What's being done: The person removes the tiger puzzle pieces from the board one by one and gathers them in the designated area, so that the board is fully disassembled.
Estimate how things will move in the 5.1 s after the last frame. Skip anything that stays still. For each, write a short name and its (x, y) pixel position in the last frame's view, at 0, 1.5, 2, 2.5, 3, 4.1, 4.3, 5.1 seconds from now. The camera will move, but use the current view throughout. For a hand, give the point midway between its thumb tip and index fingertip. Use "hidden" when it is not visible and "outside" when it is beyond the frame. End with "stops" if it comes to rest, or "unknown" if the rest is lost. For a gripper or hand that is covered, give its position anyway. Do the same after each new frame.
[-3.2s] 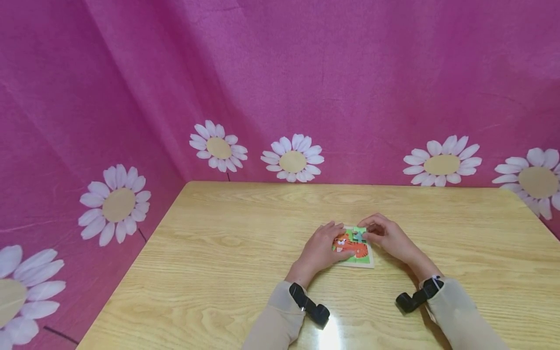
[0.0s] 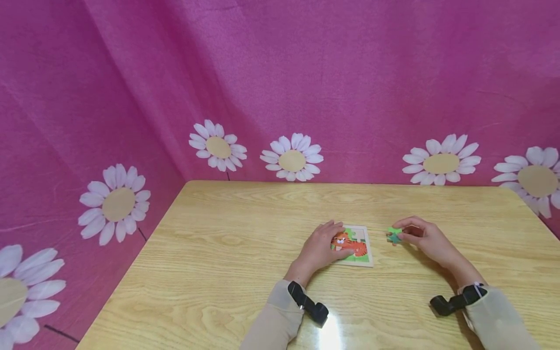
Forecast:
right hand: (394, 228) (392, 230) (391, 230) (390, 229) (387, 229) (365, 236) (361, 237) (358, 239)

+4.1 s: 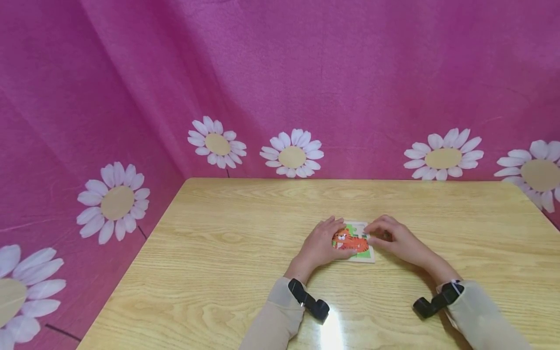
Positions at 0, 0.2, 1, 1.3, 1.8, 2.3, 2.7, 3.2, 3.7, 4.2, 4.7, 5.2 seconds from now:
orange striped puzzle piece: (361, 240) (361, 240) (361, 241) (359, 240) (360, 241) (361, 240) (360, 241) (360, 240) (362, 239) (362, 238) (369, 237) (379, 236)
right hand: (366, 232) (362, 234) (359, 236) (359, 236) (362, 233) (362, 234) (361, 237) (361, 234) (362, 231) (364, 231) (370, 230) (380, 228)

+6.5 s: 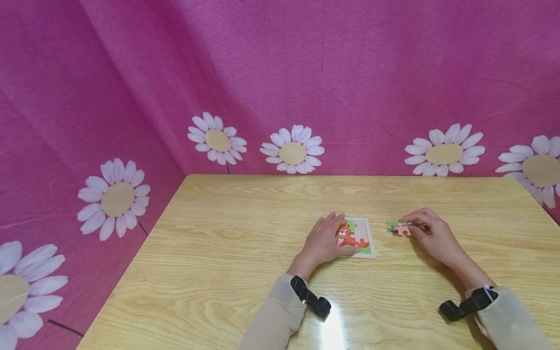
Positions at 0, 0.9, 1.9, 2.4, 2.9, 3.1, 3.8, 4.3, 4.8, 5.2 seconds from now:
orange striped puzzle piece: (403, 229) (413, 228) (419, 228) stops
right hand: (402, 222) (414, 221) (420, 222) (419, 221) (417, 221) (416, 221) (409, 222) (390, 228) (375, 236) (366, 239)

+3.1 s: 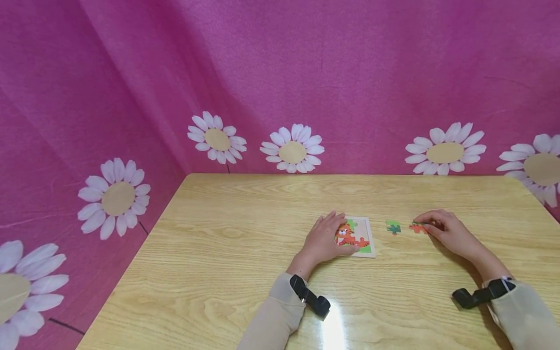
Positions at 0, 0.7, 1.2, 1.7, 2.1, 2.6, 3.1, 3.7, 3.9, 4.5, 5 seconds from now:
right hand: (416, 220) (409, 221) (390, 228) (375, 235) (365, 238) (362, 241) (362, 241) (365, 240) (366, 239) stops

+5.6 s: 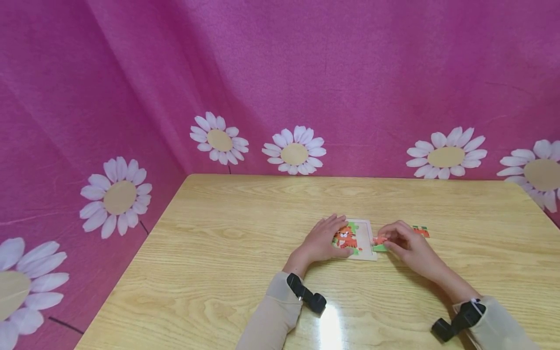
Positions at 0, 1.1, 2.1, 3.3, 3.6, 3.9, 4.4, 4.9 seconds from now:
orange and green corner puzzle piece: (379, 244) (405, 241) (425, 237) (446, 235) stops
right hand: (380, 235) (404, 233) (424, 229) (444, 225) (444, 224) (444, 225) (441, 224) (439, 224)

